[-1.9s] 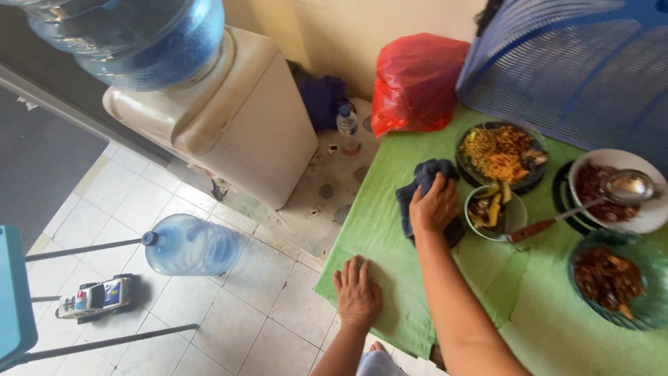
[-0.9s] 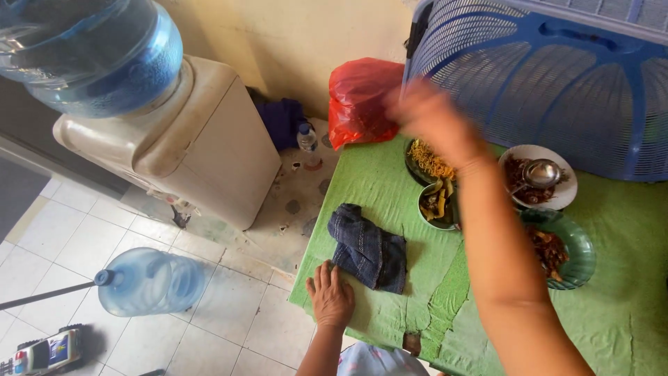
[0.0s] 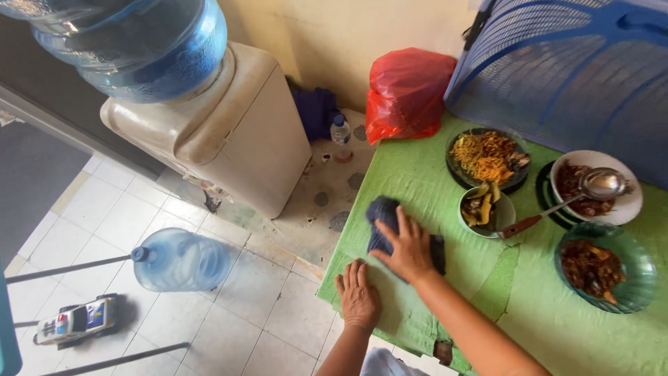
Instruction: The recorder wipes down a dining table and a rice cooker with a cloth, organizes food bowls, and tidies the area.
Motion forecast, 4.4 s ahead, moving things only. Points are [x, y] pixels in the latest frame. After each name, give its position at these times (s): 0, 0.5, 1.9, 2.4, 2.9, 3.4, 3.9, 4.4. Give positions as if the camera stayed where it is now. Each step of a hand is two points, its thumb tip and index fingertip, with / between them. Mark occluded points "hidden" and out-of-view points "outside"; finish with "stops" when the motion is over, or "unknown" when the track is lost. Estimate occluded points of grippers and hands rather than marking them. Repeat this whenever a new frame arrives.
dark blue cloth: [397, 235] [390, 176] [631, 368] outside outside outside outside outside
blue plastic mesh food cover: [569, 78] [569, 78] [569, 78] [569, 78] [569, 78] outside [636, 94] [636, 94]
left hand: [370, 287]/[364, 263] [376, 288]/[363, 260] [519, 354]/[512, 315] [636, 154]/[574, 113] [564, 166]/[549, 136] outside [627, 110]/[617, 111] [520, 234]/[524, 205]
right hand: [370, 253]/[378, 219] [364, 190]/[373, 163] outside/[628, 361] outside outside outside outside outside

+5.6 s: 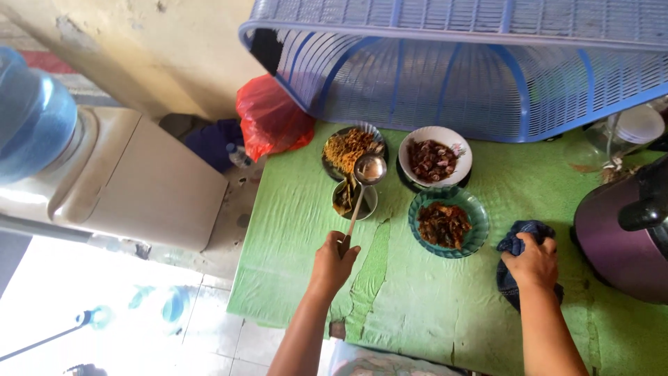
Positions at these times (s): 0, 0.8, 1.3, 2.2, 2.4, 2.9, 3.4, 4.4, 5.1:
dark blue cloth: [522, 256] [374, 246] [402, 249] [397, 231] [381, 245] [306, 269] [290, 299] outside outside
metal ladle with brown handle: [358, 204] [264, 253] [264, 247] [281, 246] [279, 247] [242, 262] [265, 255] [374, 221] [324, 227]
green glass bowl of food: [448, 221] [448, 221] [461, 221] [487, 225] [487, 225] [487, 225] [487, 225] [487, 225] [420, 222]
left hand: [358, 249]/[345, 243] [263, 293]/[260, 292] [263, 287]/[260, 286] [277, 290]/[273, 289] [276, 293]/[272, 290] [243, 310]/[237, 306] [262, 297]/[258, 294] [354, 264]/[350, 259] [317, 270]/[312, 267]
right hand: [500, 254]/[518, 233] [372, 247]/[381, 226] [399, 252]/[408, 229] [404, 237]/[399, 203] [383, 262]/[381, 231] [317, 274]/[313, 247] [306, 311]/[292, 285] [563, 296]/[589, 291] [449, 236]/[458, 222]

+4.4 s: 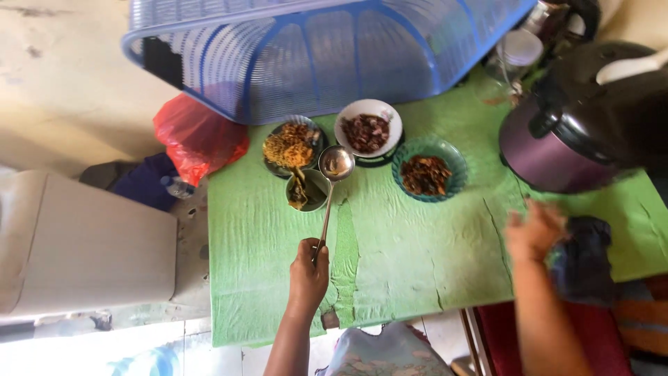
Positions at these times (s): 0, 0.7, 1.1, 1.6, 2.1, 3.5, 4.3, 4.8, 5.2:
dark blue cloth: [582, 261] [582, 261] [582, 261] [582, 261] [582, 261] [528, 223] [385, 193] [329, 109] [240, 143]
metal ladle with brown handle: [329, 202] [285, 223] [269, 238] [290, 228] [183, 268] [267, 233] [247, 241] [217, 238] [195, 269]
green glass bowl of food: [429, 170] [375, 191] [375, 187] [359, 197] [359, 197] hidden hidden hidden hidden
blue plastic mesh food cover: [324, 50] [324, 50] [324, 50] [338, 39] [357, 108] [366, 171] stops
left hand: [324, 248]/[319, 245] [290, 267]/[285, 267] [277, 282]/[272, 281] [293, 271]/[288, 270] [210, 325]/[207, 320] [273, 286]/[269, 280] [258, 290]/[255, 288] [239, 286]/[234, 283] [225, 310]/[222, 311]
right hand: [512, 213]/[529, 201] [405, 196]/[408, 180] [403, 189]/[418, 172] outside [388, 158]/[383, 155] [517, 219]/[550, 204] [384, 194]/[381, 168] [338, 104]/[329, 78] [246, 144]/[235, 123]

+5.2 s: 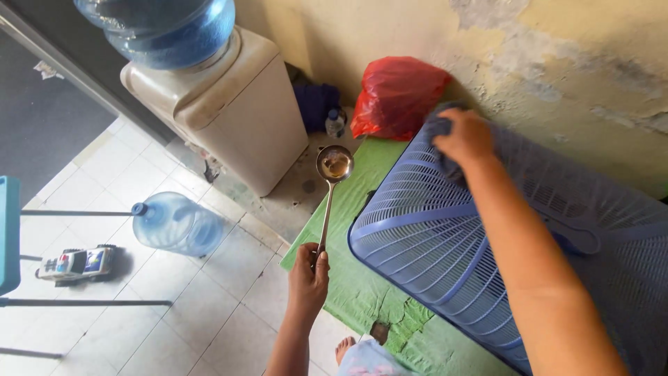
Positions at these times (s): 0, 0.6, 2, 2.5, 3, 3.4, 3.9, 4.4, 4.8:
dark blue cloth: [446, 138] [418, 234] outside outside outside outside outside outside outside
metal ladle with brown handle: [328, 204] [355, 209] [509, 313] [567, 370] outside outside outside outside outside
left hand: [325, 253]/[320, 251] [340, 257]/[337, 253] [466, 355]/[460, 343] outside outside outside outside outside outside
right hand: [437, 139]/[444, 115] [414, 263]/[407, 236] outside outside outside outside outside outside outside

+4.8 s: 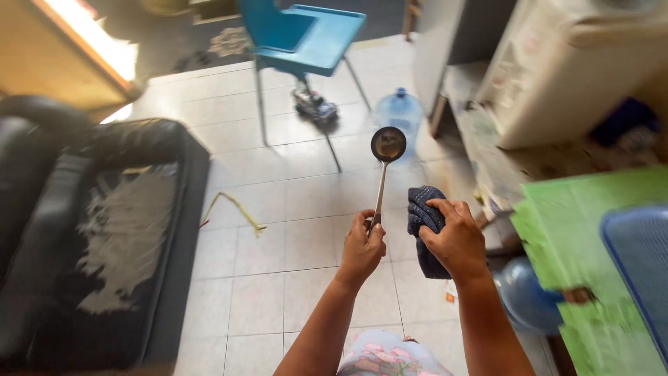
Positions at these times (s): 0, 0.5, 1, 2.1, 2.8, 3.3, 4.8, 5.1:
dark blue cloth: [427, 228] [333, 180] [226, 136] [106, 10] outside outside outside outside
metal ladle with brown handle: [382, 183] [294, 176] [209, 161] [109, 56] [61, 16] [37, 1] outside outside
left hand: [379, 225]/[376, 215] [308, 207]/[303, 202] [226, 185]/[223, 183] [129, 72]/[127, 73] [78, 28]/[77, 30] [58, 9]/[56, 12] outside outside
right hand: [424, 230]/[431, 203] [344, 190]/[338, 165] [255, 157]/[247, 136] [143, 46]/[134, 35] [93, 2]/outside outside outside outside

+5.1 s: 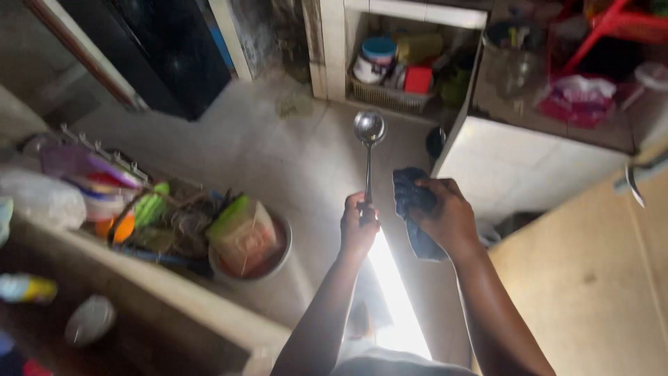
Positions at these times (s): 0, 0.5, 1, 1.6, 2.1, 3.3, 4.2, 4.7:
dark blue cloth: [416, 211] [421, 77] [425, 1] outside outside outside hidden hidden
metal ladle with brown handle: [368, 165] [386, 67] [393, 10] outside outside outside outside outside
left hand: [371, 205]/[368, 196] [386, 99]/[384, 94] [394, 35]/[392, 33] outside outside outside outside outside
right hand: [414, 208]/[421, 178] [419, 93]/[427, 72] [421, 19]/[425, 4] outside outside outside outside outside

